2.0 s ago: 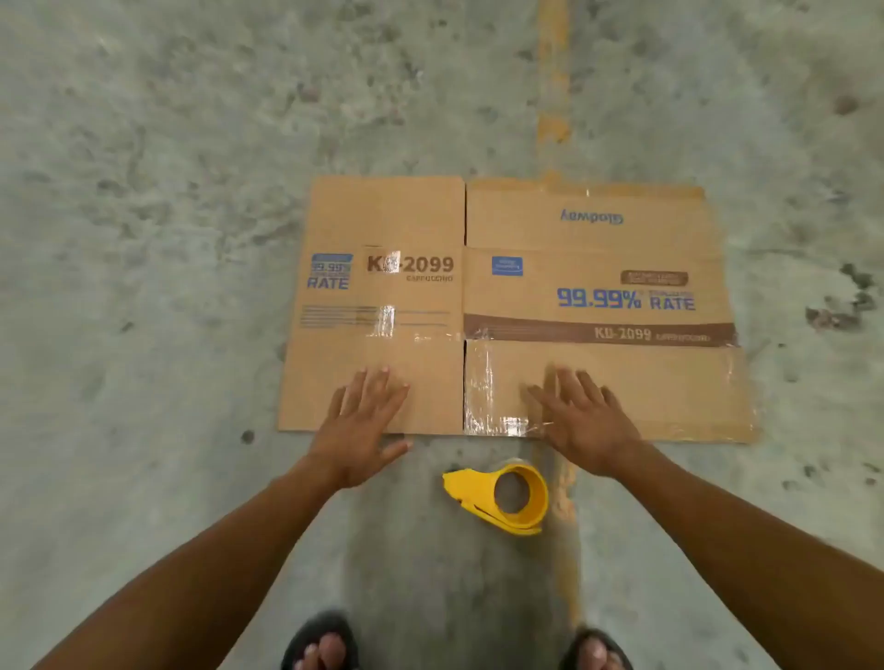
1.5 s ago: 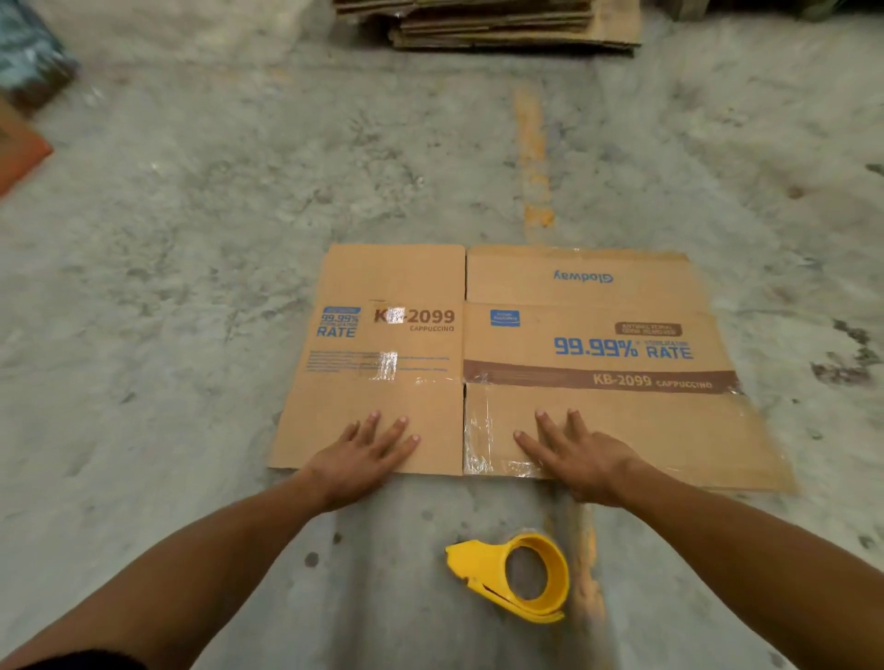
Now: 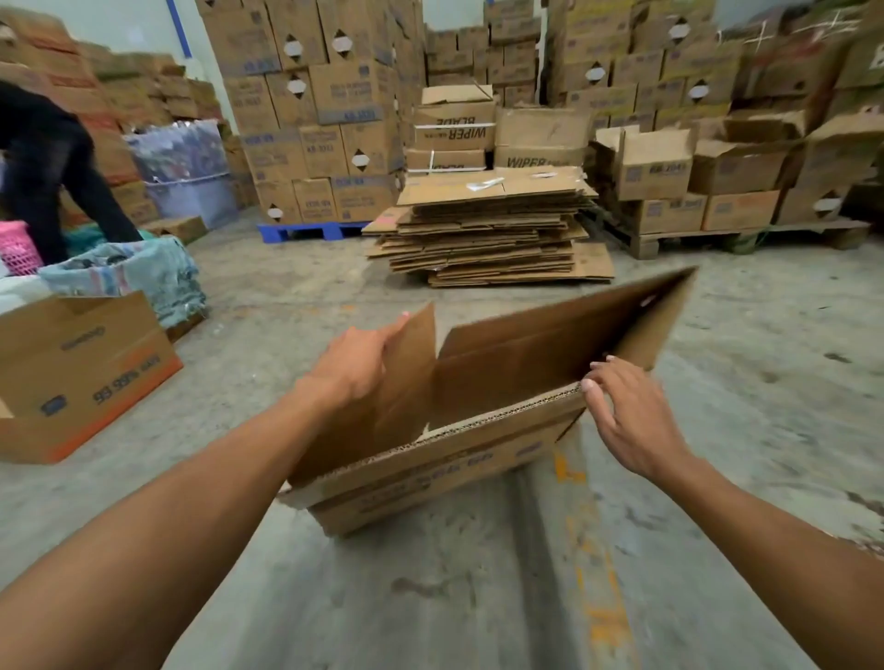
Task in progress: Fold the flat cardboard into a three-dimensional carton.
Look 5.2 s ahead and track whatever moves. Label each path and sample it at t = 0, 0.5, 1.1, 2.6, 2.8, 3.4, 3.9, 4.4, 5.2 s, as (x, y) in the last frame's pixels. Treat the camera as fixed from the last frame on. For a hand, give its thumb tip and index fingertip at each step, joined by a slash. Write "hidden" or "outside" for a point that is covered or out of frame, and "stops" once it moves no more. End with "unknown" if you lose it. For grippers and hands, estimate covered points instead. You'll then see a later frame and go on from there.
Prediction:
brown cardboard carton: (477, 414) (431, 423) (432, 426) (452, 479) (464, 480) (484, 482) (492, 460) (499, 471) (524, 493)
left hand: (377, 346)/(407, 302) (291, 336)/(287, 312) (327, 343)/(302, 311) (313, 337)/(296, 309) (324, 338)/(301, 310) (354, 338)/(334, 305) (361, 338)/(343, 310) (437, 347)/(417, 339) (444, 468)/(430, 426)
right hand: (586, 383)/(585, 386) (544, 324)/(560, 362) (569, 321)/(579, 290) (588, 385)/(579, 334) (639, 371)/(638, 327) (612, 374)/(607, 327) (551, 312)/(559, 282) (529, 330)/(518, 316) (569, 381)/(559, 359)

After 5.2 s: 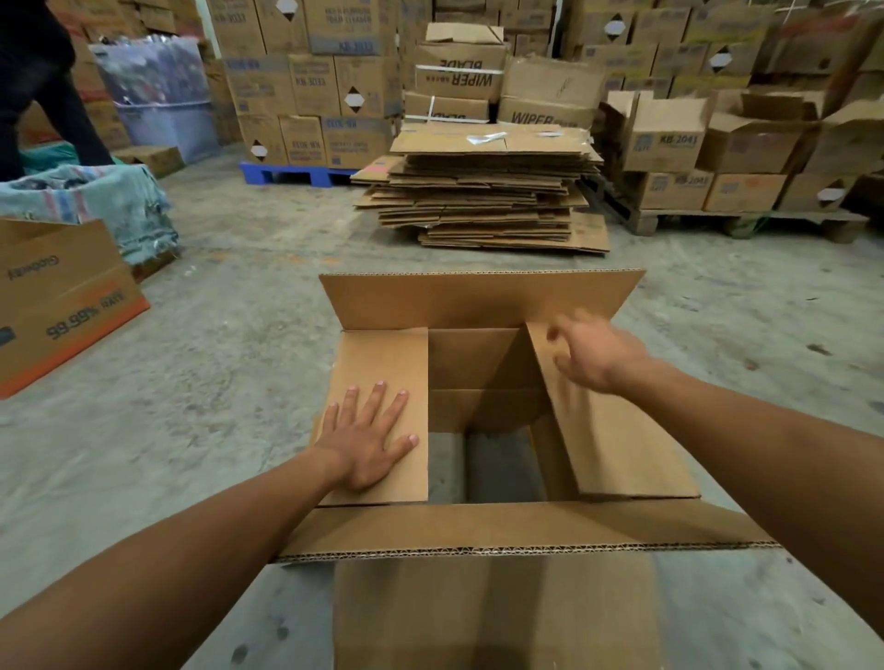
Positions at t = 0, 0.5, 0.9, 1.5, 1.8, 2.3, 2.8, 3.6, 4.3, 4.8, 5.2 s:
brown cardboard carton: (497, 463) (498, 475) (495, 477) (498, 465) (487, 460) (480, 486) (480, 478) (472, 493) (469, 476) (467, 539) (461, 547)
left hand: (415, 433)/(404, 388) (418, 436)/(406, 390) (442, 443)/(419, 441) (405, 406)/(404, 369) (402, 422)/(401, 385) (396, 475)/(394, 431) (385, 463)/(377, 423) (369, 474)/(355, 428) (376, 456)/(355, 418) (371, 459)/(353, 453) (372, 492)/(355, 463)
right hand: (556, 351)/(548, 327) (520, 334)/(534, 319) (527, 394)/(536, 372) (529, 356)/(547, 371) (565, 415)/(566, 380) (561, 469)/(567, 427) (582, 450)/(591, 415) (571, 469)/(588, 430) (567, 464)/(585, 426) (569, 472)/(585, 448) (557, 493)/(571, 467)

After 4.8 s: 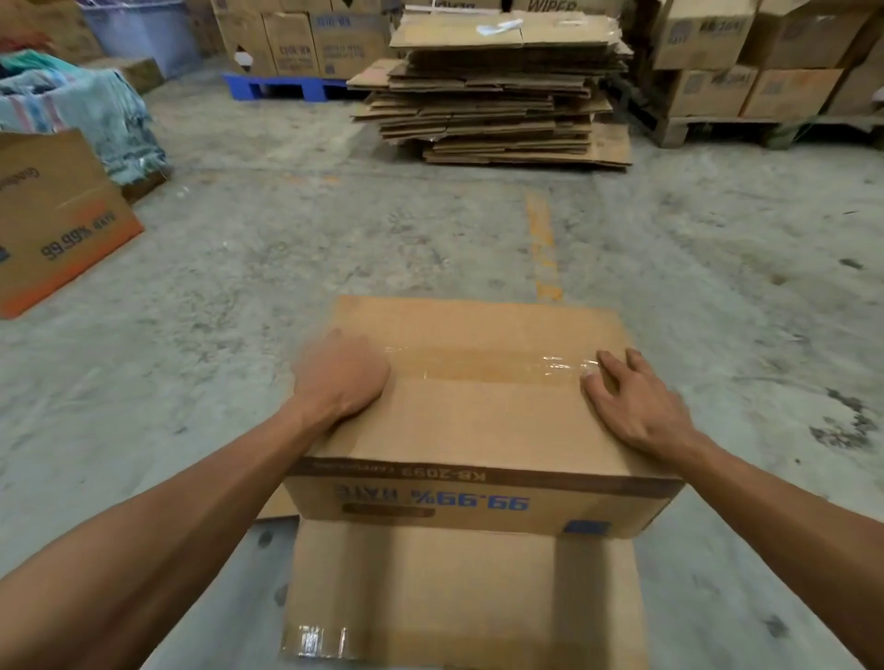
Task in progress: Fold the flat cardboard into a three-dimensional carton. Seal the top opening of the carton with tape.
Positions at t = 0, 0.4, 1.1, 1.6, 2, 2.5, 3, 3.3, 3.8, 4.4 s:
brown cardboard carton: (481, 435) (472, 443) (476, 446) (477, 447) (482, 462) (483, 467) (480, 470) (476, 470) (485, 490) (499, 489)
yellow tape dispenser: (533, 584) (533, 584) (533, 584) (533, 584) (533, 584) (533, 584) outside outside (469, 546) (493, 401)
left hand: (382, 359)/(363, 356) (384, 393)/(365, 368) (383, 399)/(359, 367) (406, 408)/(387, 366) (407, 418)/(389, 372) (407, 421)/(389, 376) (407, 421)/(390, 376) (407, 423)/(389, 376) (410, 450)/(394, 394) (405, 419)/(408, 399)
right hand: (587, 370)/(603, 350) (573, 393)/(587, 370) (555, 401)/(575, 370) (558, 399)/(575, 363) (568, 414)/(588, 378) outside outside outside (473, 546)/(424, 490) (477, 387)/(460, 364)

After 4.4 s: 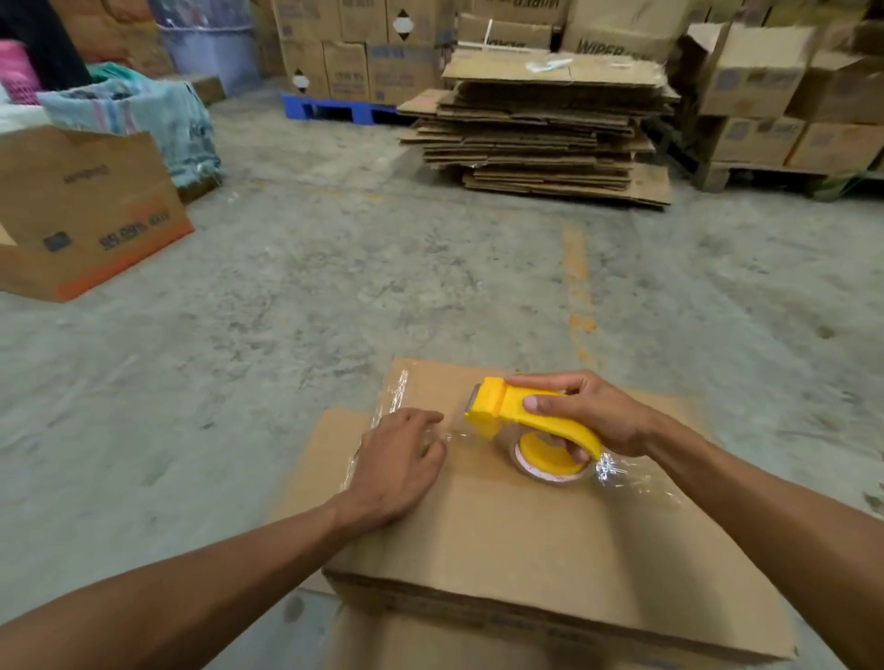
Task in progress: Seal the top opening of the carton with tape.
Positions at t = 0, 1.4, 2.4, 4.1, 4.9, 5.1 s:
yellow tape dispenser: (536, 426) (571, 413) (596, 396) (656, 389) (630, 401) (633, 417)
left hand: (440, 435)/(442, 416) (512, 406)/(519, 408) (551, 372)/(555, 392) (593, 385)/(602, 390) (536, 401)/(538, 398) (523, 415)/(532, 415)
right hand: (522, 409)/(503, 385) (581, 379)/(545, 362) (596, 357)/(573, 377) (636, 341)/(630, 389) (643, 350)/(585, 334) (639, 364)/(584, 349)

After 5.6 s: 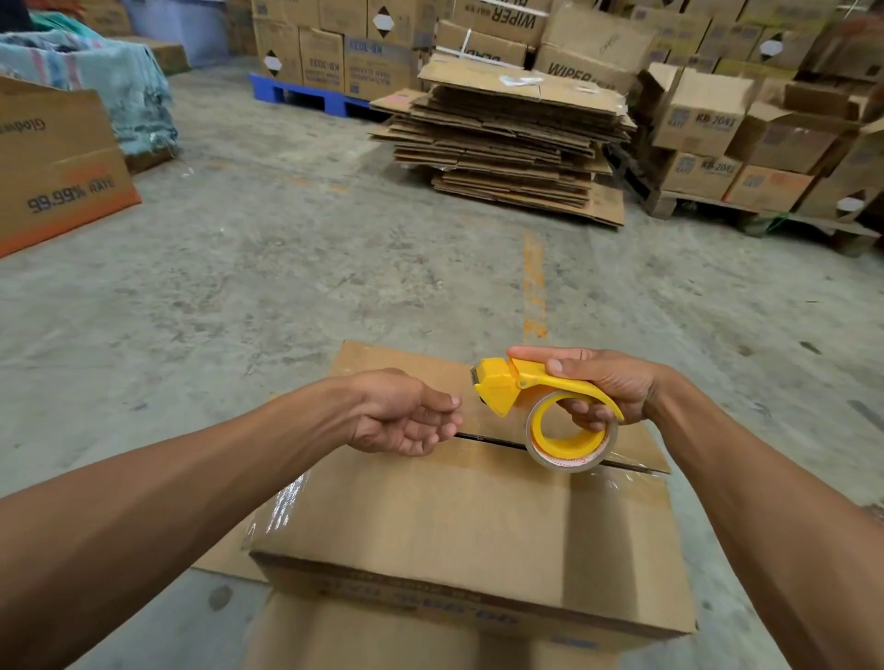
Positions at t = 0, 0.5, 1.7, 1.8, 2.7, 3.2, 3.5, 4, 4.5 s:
yellow tape dispenser: (551, 410) (566, 420) (437, 424) stops
left hand: (462, 407)/(459, 415) (392, 401)/(389, 399) (309, 386)/(307, 401) (309, 387)/(307, 402) (287, 404)/(294, 407) (269, 391)/(266, 369) (343, 424)/(318, 376) (343, 443)/(321, 389) (366, 450)/(356, 394)
right hand: (552, 368)/(508, 354) (568, 386)/(516, 369) (411, 407)/(394, 389) (414, 408)/(397, 390) (401, 411)/(386, 394) (400, 413)/(385, 393) (399, 413)/(384, 394) (398, 412)/(383, 394) (405, 417)/(386, 398)

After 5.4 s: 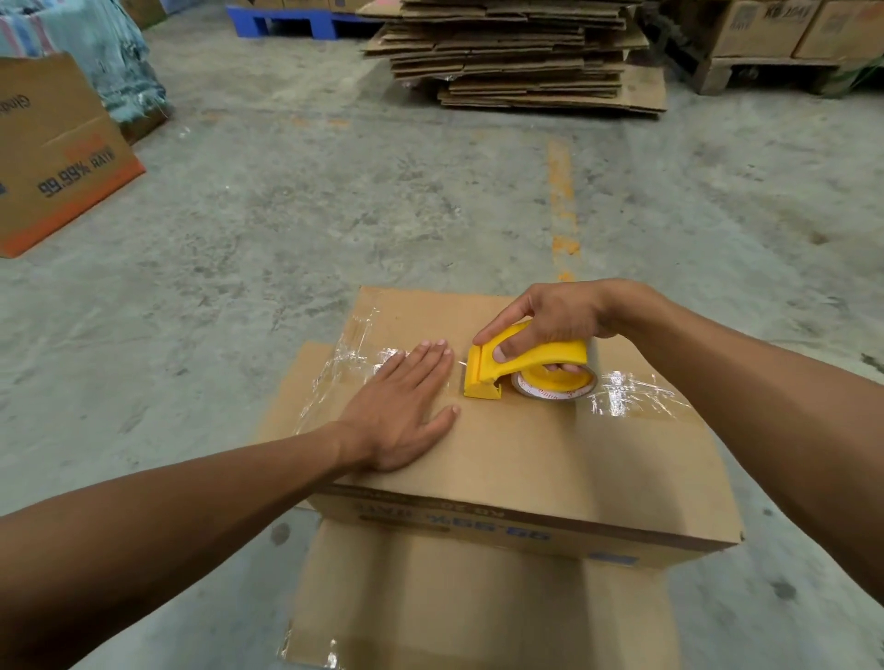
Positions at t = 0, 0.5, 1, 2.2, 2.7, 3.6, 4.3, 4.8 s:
yellow tape dispenser: (530, 362) (514, 358) (637, 369) (740, 386) (764, 394) (762, 418) (769, 437) (755, 440)
left hand: (455, 405)/(450, 345) (429, 395)/(428, 339) (490, 407)/(483, 347) (615, 418)/(599, 357) (664, 431)/(639, 365) (690, 435)/(693, 380) (675, 447)/(682, 393) (670, 444)/(678, 391)
right hand: (494, 358)/(475, 344) (483, 348)/(464, 330) (606, 360)/(581, 342) (705, 378)/(672, 357) (743, 389)/(706, 366) (719, 413)/(692, 382) (728, 426)/(718, 386) (722, 422)/(717, 384)

